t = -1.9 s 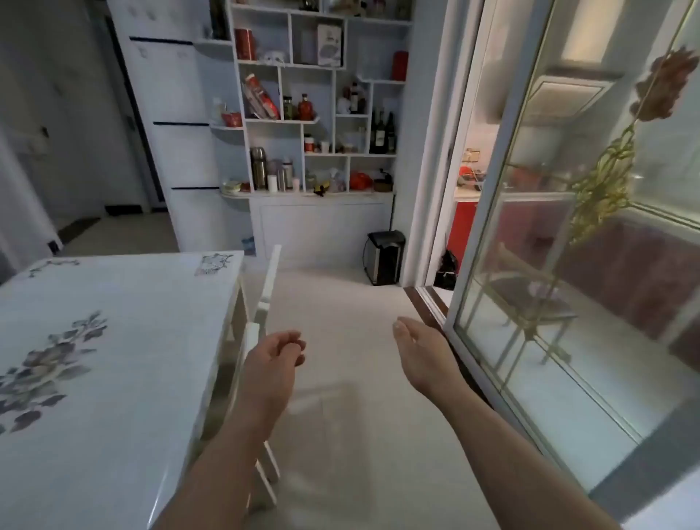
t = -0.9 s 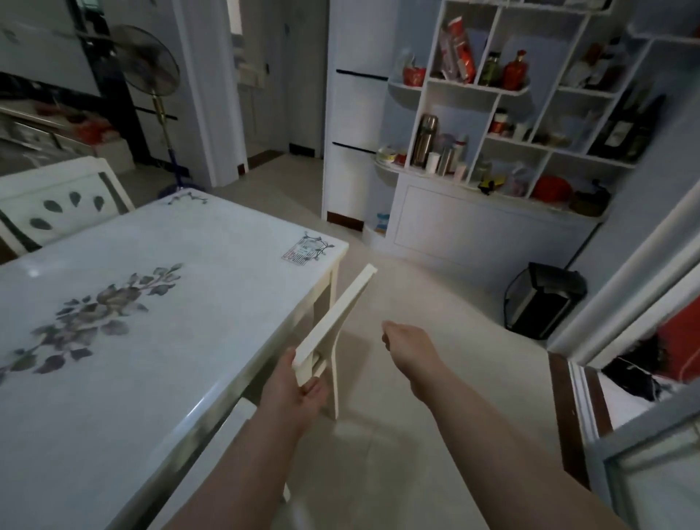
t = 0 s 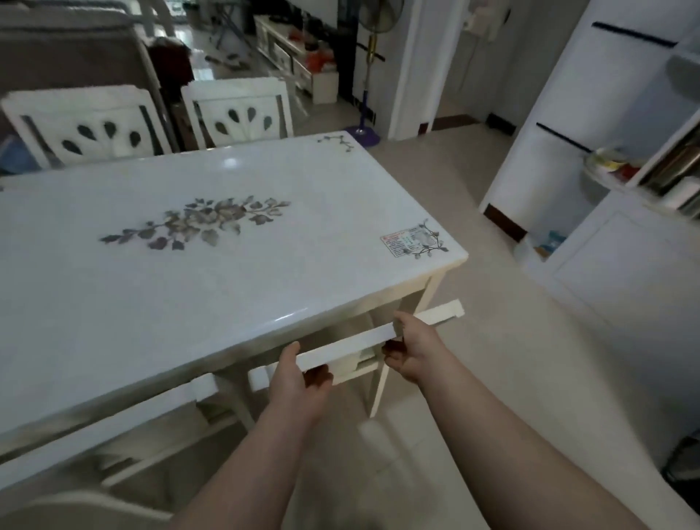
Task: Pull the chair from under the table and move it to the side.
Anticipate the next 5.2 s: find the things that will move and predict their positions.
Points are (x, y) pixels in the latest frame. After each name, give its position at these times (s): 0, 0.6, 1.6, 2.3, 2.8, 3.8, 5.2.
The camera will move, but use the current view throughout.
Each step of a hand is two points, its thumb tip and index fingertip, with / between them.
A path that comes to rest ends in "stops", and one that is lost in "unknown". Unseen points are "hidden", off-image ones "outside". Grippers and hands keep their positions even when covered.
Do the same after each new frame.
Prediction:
white wooden dining chair: (355, 352) (349, 358) (340, 362) (351, 349) (371, 369) outside outside
left hand: (305, 343)/(312, 353) (281, 345)/(289, 349) (273, 359)/(275, 361) (287, 343)/(295, 338) (292, 365)/(309, 358) outside outside
right hand: (389, 318)/(387, 326) (392, 311)/(390, 319) (378, 322)/(382, 325) (388, 303)/(393, 300) (411, 302)/(413, 295) (516, 517)/(517, 511) outside

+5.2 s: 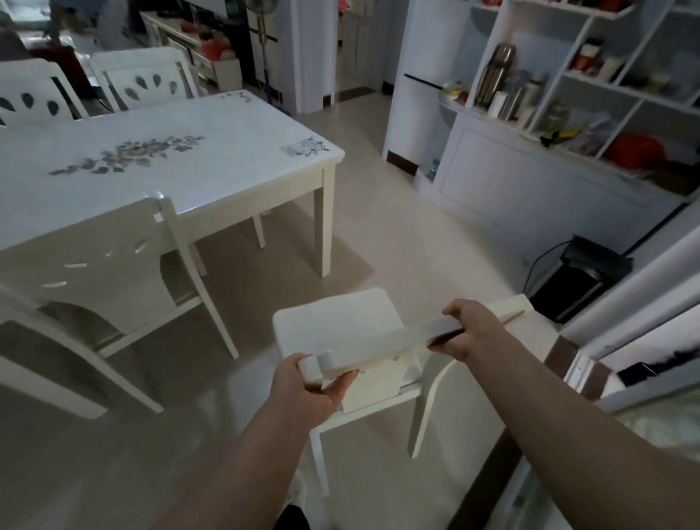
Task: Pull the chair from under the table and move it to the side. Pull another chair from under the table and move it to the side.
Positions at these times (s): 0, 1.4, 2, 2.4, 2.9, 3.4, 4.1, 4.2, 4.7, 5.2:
white wooden dining chair: (377, 372) (296, 360) stops
white wooden dining chair: (115, 284) (115, 284) (115, 284) (115, 284) (115, 284) (110, 281) (134, 287) (133, 287) (133, 285) (116, 289)
left hand: (326, 356)/(337, 350) (306, 448)/(312, 454) outside/(3, 368) outside outside outside outside/(0, 279) outside outside outside
right hand: (441, 322)/(445, 317) (417, 407)/(421, 405) (72, 286)/(93, 289) (49, 237)/(69, 243) (95, 210)/(112, 221) (85, 202)/(112, 223) (89, 215)/(93, 220) (88, 215)/(88, 218) (95, 218)/(97, 216) (63, 203)/(66, 200)

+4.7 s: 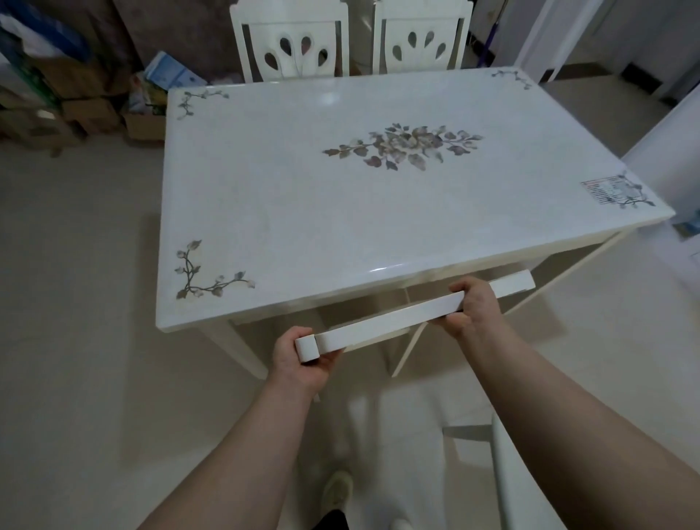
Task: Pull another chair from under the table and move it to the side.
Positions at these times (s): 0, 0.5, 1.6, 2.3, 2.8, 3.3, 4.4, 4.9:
white wooden dining chair: (388, 328) (386, 343) (391, 529) outside outside outside outside outside
left hand: (321, 331)/(320, 332) (303, 337)/(322, 326) outside outside outside outside outside outside
right hand: (445, 294)/(449, 292) (459, 296)/(462, 292) outside outside outside outside outside outside

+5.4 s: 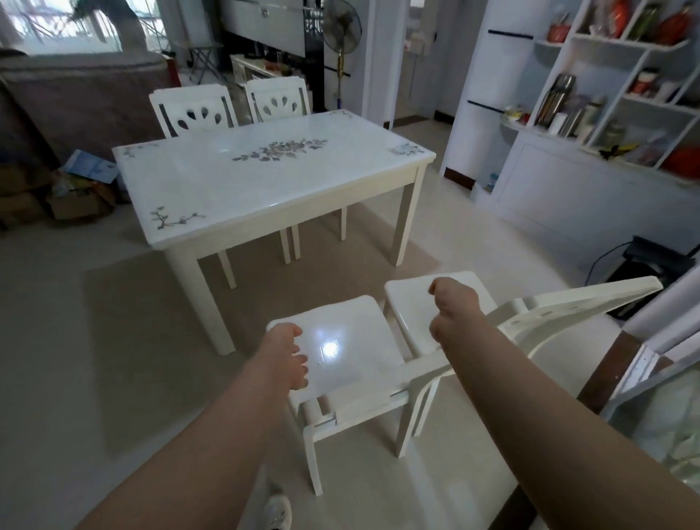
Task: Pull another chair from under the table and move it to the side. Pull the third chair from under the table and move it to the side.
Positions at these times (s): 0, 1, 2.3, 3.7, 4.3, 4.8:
left hand: (306, 331)/(307, 341) outside outside (71, 72)/(74, 70) (127, 72)/(129, 72) (152, 70)/(152, 69)
right hand: (429, 290)/(431, 294) (118, 214)/(134, 214) (62, 129)/(77, 123) (109, 78)/(122, 79) (150, 80)/(162, 84) (161, 83)/(168, 90)

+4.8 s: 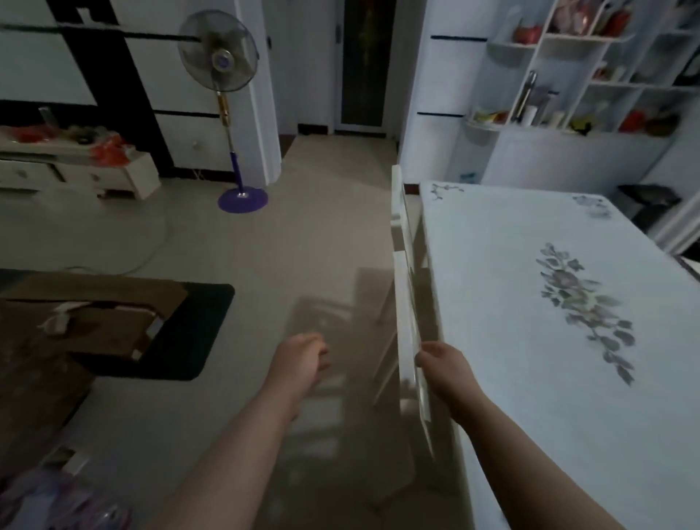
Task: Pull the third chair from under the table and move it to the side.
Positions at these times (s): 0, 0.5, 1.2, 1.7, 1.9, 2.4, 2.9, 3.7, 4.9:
white wooden dining chair: (407, 344) (407, 344) (407, 344) (407, 344) (407, 344) (407, 344) (408, 338) (410, 343) (271, 304)
left hand: (321, 342)/(331, 340) (386, 298)/(387, 304) (412, 289)/(409, 294) (401, 286)/(400, 293) (402, 287)/(397, 292) (411, 260)/(405, 269) (411, 266)/(410, 269) (408, 267)/(410, 264) (296, 227)/(304, 241)
right hand: (421, 362)/(421, 362) (420, 339)/(417, 345) (419, 319)/(412, 331) (408, 305)/(399, 294) (395, 320)/(387, 313) (416, 344)/(403, 344) (426, 342)/(421, 339) (420, 351)/(423, 356) (265, 287)/(264, 285)

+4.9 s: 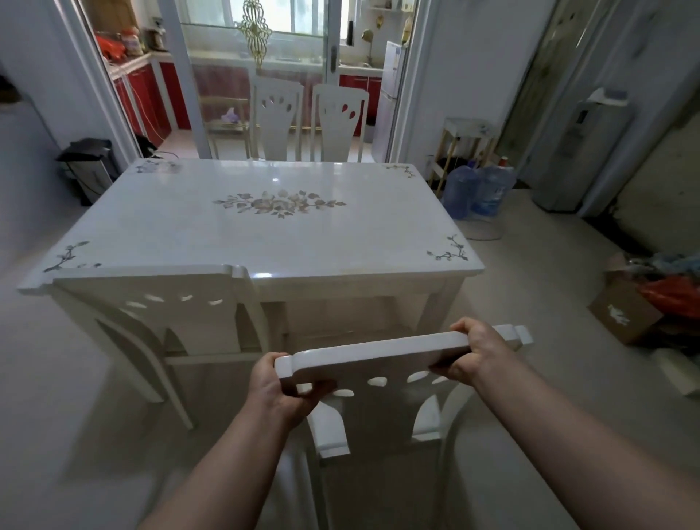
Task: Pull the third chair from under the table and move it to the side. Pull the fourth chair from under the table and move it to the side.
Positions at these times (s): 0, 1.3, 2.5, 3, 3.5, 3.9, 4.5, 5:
white wooden dining chair: (383, 404) outside outside (380, 465) stops
white wooden dining chair: (180, 319) (180, 319) (180, 319) (180, 319) (180, 319) (180, 319) (180, 319) (176, 305)
left hand: (296, 361)/(308, 356) (261, 517)/(284, 508) outside outside outside/(27, 441) outside (42, 254)/(64, 292) (74, 265)/(89, 269)
right hand: (442, 334)/(442, 335) outside outside outside (201, 426)/(214, 432) (143, 304)/(162, 323) (183, 259)/(196, 272) (198, 267)/(196, 268)

